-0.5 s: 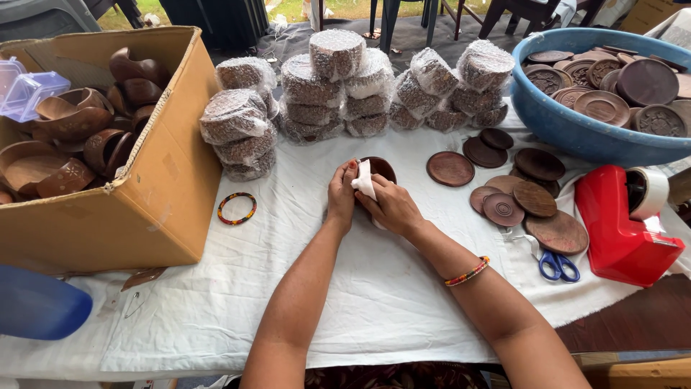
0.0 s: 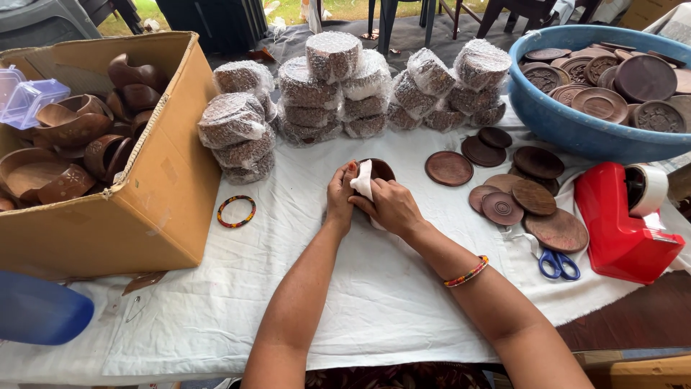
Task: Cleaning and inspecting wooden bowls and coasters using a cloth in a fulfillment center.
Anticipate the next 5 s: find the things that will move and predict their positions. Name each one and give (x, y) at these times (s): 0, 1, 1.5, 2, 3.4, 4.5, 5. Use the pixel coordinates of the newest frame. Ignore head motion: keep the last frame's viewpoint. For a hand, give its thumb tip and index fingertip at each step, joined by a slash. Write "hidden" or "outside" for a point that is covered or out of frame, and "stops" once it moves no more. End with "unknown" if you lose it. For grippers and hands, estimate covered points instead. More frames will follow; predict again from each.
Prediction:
round wooden coaster holder bowl: (374, 179) (371, 182) (375, 175) (377, 184) (379, 190) (373, 197) (367, 184)
white wiping cloth: (363, 182) (378, 180) (397, 170) (425, 149) (436, 174) (477, 165) (502, 195)
plain brown wooden coaster: (533, 197) (533, 197) (533, 197) (533, 197) (369, 182) (358, 176) (358, 176)
left hand: (350, 164)/(356, 164) (351, 166)/(360, 162) (372, 185)/(360, 155) (366, 178)/(360, 161) (358, 179)/(359, 165) (360, 177)/(365, 171) (405, 200)/(411, 175)
right hand: (353, 200)/(368, 189) (354, 199)/(367, 194) (386, 161)/(376, 171) (406, 136)/(404, 151) (391, 168)/(384, 158) (479, 174)/(480, 146) (490, 223)/(497, 196)

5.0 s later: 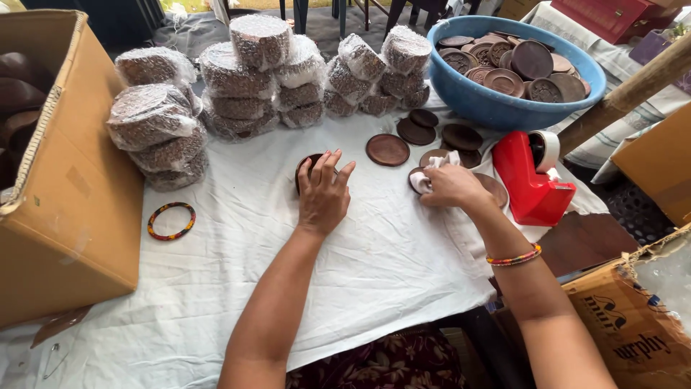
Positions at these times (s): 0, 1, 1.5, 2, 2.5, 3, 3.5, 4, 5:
round wooden coaster holder bowl: (314, 174) (304, 160) stops
white wiping cloth: (432, 173) (425, 109) (397, 124) (297, 166) (320, 161) (338, 148) (336, 151) (324, 170) (336, 181)
small reddish ring-patterned coaster: (419, 180) (387, 179) stops
small dark wooden coaster: (423, 118) (395, 140) (382, 150) (302, 173) (317, 172) (321, 172) (325, 172) (315, 168) (328, 166)
left hand: (350, 187)/(353, 163) (394, 223)/(392, 179) (333, 155)/(348, 146) (268, 155)/(299, 133) (293, 154)/(328, 141) (305, 160)/(334, 152) (309, 165)/(327, 151) (294, 166)/(314, 151) (318, 172)/(324, 155)
right hand: (425, 199)/(427, 175) (408, 118)/(426, 111) (393, 138)/(380, 123) (301, 204)/(294, 169) (315, 195)/(308, 164) (325, 182)/(325, 145) (325, 176)/(335, 162) (319, 194)/(321, 177) (324, 190)/(327, 177)

